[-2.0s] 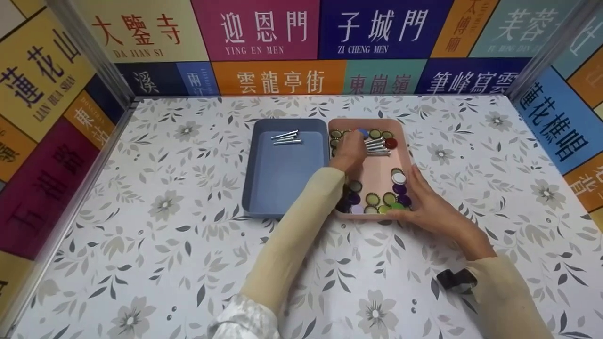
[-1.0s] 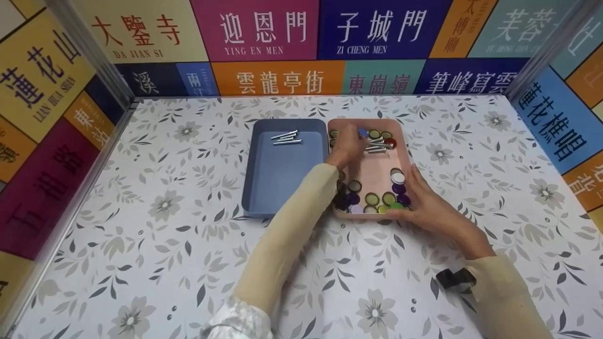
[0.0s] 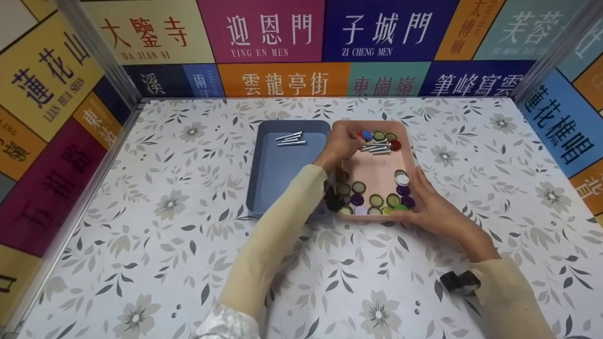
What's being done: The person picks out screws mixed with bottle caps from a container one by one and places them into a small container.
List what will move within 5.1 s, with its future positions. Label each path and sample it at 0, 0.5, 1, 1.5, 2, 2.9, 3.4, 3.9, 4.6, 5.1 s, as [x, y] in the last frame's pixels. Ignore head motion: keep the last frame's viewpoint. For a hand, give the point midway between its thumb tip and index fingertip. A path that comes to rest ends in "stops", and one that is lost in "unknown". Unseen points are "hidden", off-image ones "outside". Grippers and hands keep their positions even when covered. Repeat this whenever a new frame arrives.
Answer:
silver screw: [374, 144] [367, 144] [360, 144] [351, 148] [340, 148] [324, 153] [317, 153] [307, 153] [295, 152] [296, 146]
left hand: [370, 131] [358, 139] [348, 141] [344, 145] [333, 143] [316, 148] [307, 148] [297, 148] [287, 147] [289, 142]

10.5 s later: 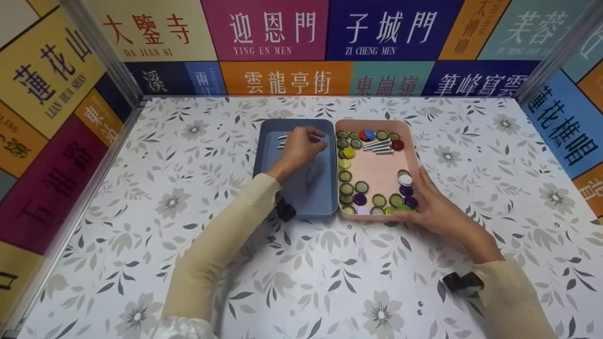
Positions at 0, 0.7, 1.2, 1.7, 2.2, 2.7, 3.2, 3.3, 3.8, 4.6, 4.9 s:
left hand: [331, 137] [347, 138] [359, 139] [370, 139] [375, 140] [378, 138] [379, 142] [380, 142] stops

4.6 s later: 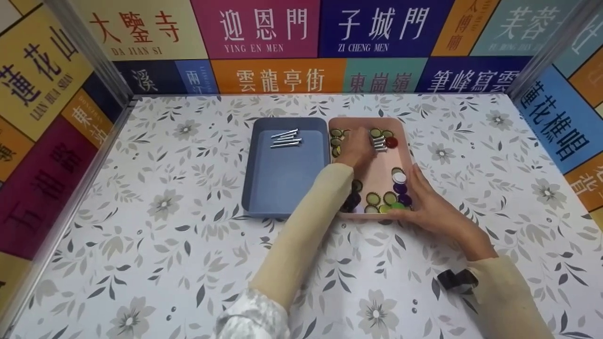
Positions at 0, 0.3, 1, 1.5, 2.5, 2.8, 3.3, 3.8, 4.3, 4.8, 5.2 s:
silver screw: hidden hidden [377, 141] [377, 140] [368, 138] [360, 137] [351, 135] [344, 139] [332, 139] [318, 143] [307, 143]
left hand: [378, 146] [377, 142] [376, 143] [376, 145] [368, 129] [361, 129] [346, 134] [343, 139] [332, 137] [319, 140] [311, 138]

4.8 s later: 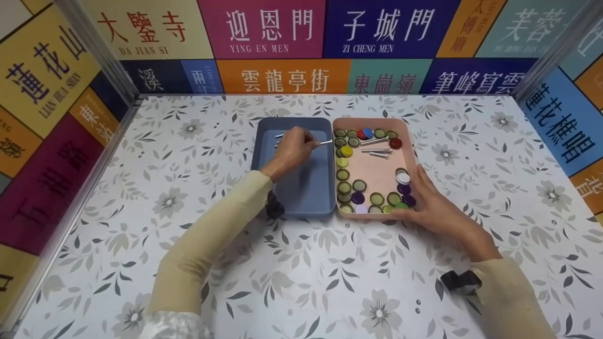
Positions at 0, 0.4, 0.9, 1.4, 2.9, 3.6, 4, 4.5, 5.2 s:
silver screw: [322, 143] [312, 142] [298, 140] [294, 140] [291, 147] stops
left hand: [324, 140] [315, 138] [300, 135] [296, 139] [294, 144] [295, 141] [300, 133] [305, 133] [325, 137]

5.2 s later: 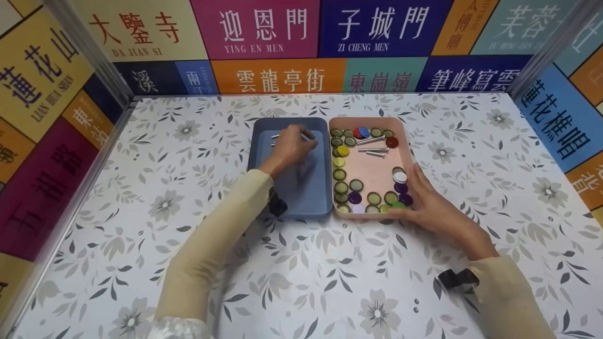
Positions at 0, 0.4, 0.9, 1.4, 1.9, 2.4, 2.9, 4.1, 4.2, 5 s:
left hand: [321, 137] [329, 140] [344, 140] [354, 140] [362, 141] [365, 139] [367, 142] stops

